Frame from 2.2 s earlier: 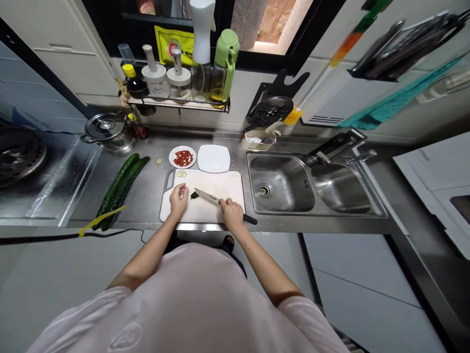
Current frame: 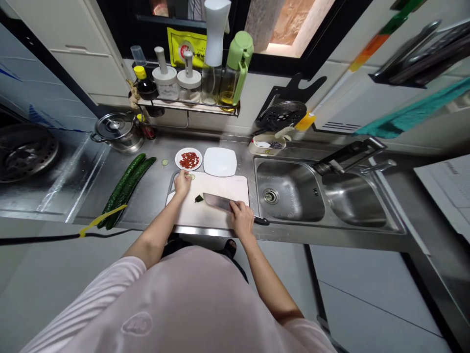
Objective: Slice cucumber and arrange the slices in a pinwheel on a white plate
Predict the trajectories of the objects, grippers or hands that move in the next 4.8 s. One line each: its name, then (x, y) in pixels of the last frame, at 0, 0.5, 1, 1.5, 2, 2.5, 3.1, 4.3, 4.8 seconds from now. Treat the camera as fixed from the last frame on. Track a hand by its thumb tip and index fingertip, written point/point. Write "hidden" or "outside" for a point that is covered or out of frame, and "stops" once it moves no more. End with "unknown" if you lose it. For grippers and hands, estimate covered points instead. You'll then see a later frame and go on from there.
kitchen cleaver with black handle: (222, 204) (221, 203) (221, 204) (221, 201) (218, 195) (213, 192) (206, 196) (204, 199) (207, 203)
left hand: (189, 178)/(189, 173) (189, 178)/(189, 175) (189, 178)/(191, 177) (193, 190)/(193, 188) (197, 199)/(197, 197) (197, 200)/(199, 197) (198, 200)/(201, 197) stops
right hand: (234, 210)/(230, 202) (233, 210)/(229, 202) (233, 211)/(230, 203) (235, 210)/(231, 201) (230, 205)/(226, 198) (218, 202)/(218, 197) (212, 205)/(213, 206) (216, 211)/(211, 208) (220, 217)/(214, 213)

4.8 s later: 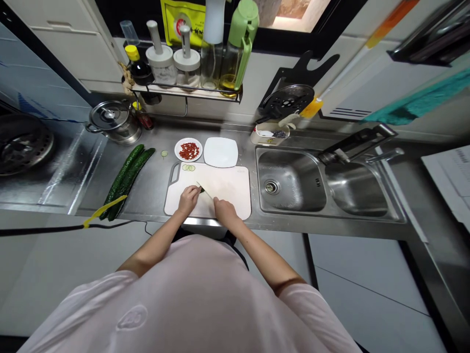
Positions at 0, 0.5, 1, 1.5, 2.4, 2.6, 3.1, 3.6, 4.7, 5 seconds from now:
right hand: (221, 208)/(216, 204) (218, 204)/(213, 201) (212, 197)/(207, 195) (217, 203)/(212, 201) (216, 203)/(211, 200) (213, 199)/(208, 197) (215, 201)/(210, 199) (211, 197)/(207, 195) (214, 200)/(209, 198) (216, 203)/(212, 201)

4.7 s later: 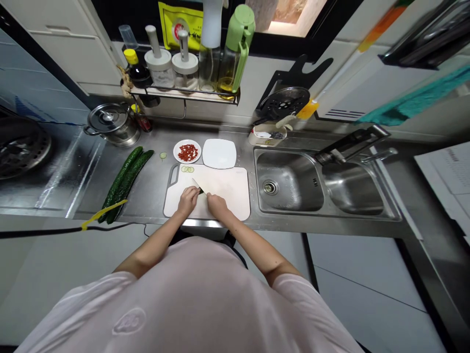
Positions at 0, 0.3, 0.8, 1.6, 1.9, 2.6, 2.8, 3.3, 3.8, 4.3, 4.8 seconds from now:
kitchen cleaver with black handle: (203, 190) (205, 193) (202, 190) (203, 191) (206, 195) (202, 191) (205, 195) (203, 192) (205, 195) (210, 199) (215, 196)
left hand: (198, 193)/(201, 191) (198, 193)/(201, 191) (198, 193)/(201, 191) (197, 193)/(201, 191) (197, 193)/(201, 191) (197, 193)/(201, 192) (197, 193)/(201, 191) (197, 193)/(201, 191) (197, 193)/(201, 191) (198, 193)/(200, 191) (193, 189)/(193, 185)
right hand: (213, 201)/(208, 199) (215, 204)/(211, 202) (212, 201)/(208, 200) (212, 202)/(209, 200) (217, 207)/(212, 205) (211, 200)/(208, 199) (215, 205)/(211, 203) (212, 202)/(209, 201) (215, 205)/(211, 203) (221, 211)/(218, 209) (226, 204)/(223, 202)

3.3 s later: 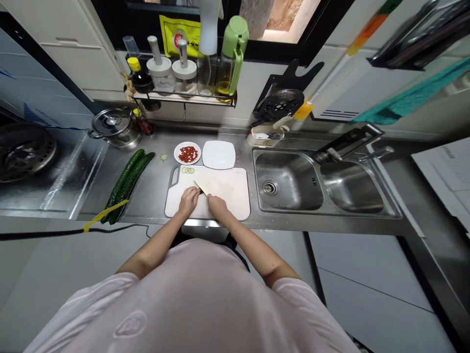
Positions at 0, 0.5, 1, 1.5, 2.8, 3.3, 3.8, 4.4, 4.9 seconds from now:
kitchen cleaver with black handle: (203, 192) (206, 195) (211, 199) (215, 196) (218, 197) (222, 197) (222, 197) (220, 196) (216, 194)
thin cucumber slice: hidden hidden (203, 190) (206, 189) (193, 174) (194, 171) stops
left hand: (198, 193)/(202, 192) (198, 193)/(201, 191) (198, 193)/(201, 191) (194, 189)/(193, 185) (195, 175)/(193, 175) (193, 171)/(192, 170) (192, 170)/(193, 171) (191, 175)/(191, 175) (195, 190)/(194, 190)
right hand: (213, 201)/(209, 201) (216, 205)/(212, 203) (221, 211)/(218, 209) (227, 204)/(224, 202) (232, 205)/(229, 197) (234, 205)/(231, 198) (234, 205)/(231, 197) (232, 204)/(230, 197) (227, 201)/(225, 196)

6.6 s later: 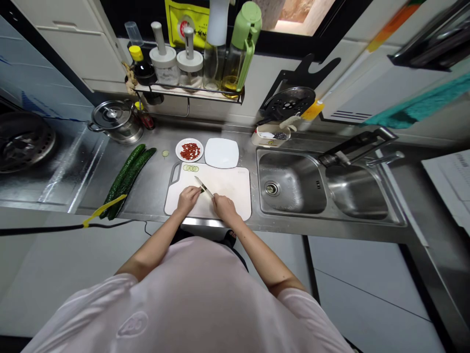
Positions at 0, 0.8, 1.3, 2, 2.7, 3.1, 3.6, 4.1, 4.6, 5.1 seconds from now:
right hand: (213, 199)/(214, 199) (213, 199)/(213, 199) (216, 203)/(215, 202) (221, 206)/(216, 204) (212, 196)/(207, 195) (219, 206)/(214, 204) (214, 199)/(210, 198) (215, 200)/(210, 198) (212, 196)/(207, 194) (211, 195)/(206, 194)

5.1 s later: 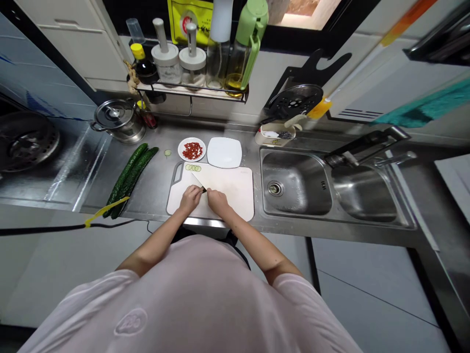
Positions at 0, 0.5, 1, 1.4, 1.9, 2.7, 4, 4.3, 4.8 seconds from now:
kitchen cleaver with black handle: (203, 186) (206, 190) (202, 186) (203, 188) (207, 191) (208, 193) (213, 196) (218, 193) (217, 193)
left hand: (201, 192)/(204, 192) (201, 192)/(204, 191) (201, 193)/(204, 191) (201, 192)/(204, 191) (201, 192)/(204, 191) (201, 192)/(204, 191) (201, 192)/(204, 190) (201, 191)/(203, 189) (191, 180)/(191, 178)
right hand: (213, 195)/(209, 194) (216, 200)/(212, 198) (210, 193)/(207, 193) (212, 195)/(209, 194) (218, 201)/(214, 201) (219, 203)/(215, 202) (222, 207)/(220, 205) (226, 203)/(226, 203) (229, 200)/(227, 192)

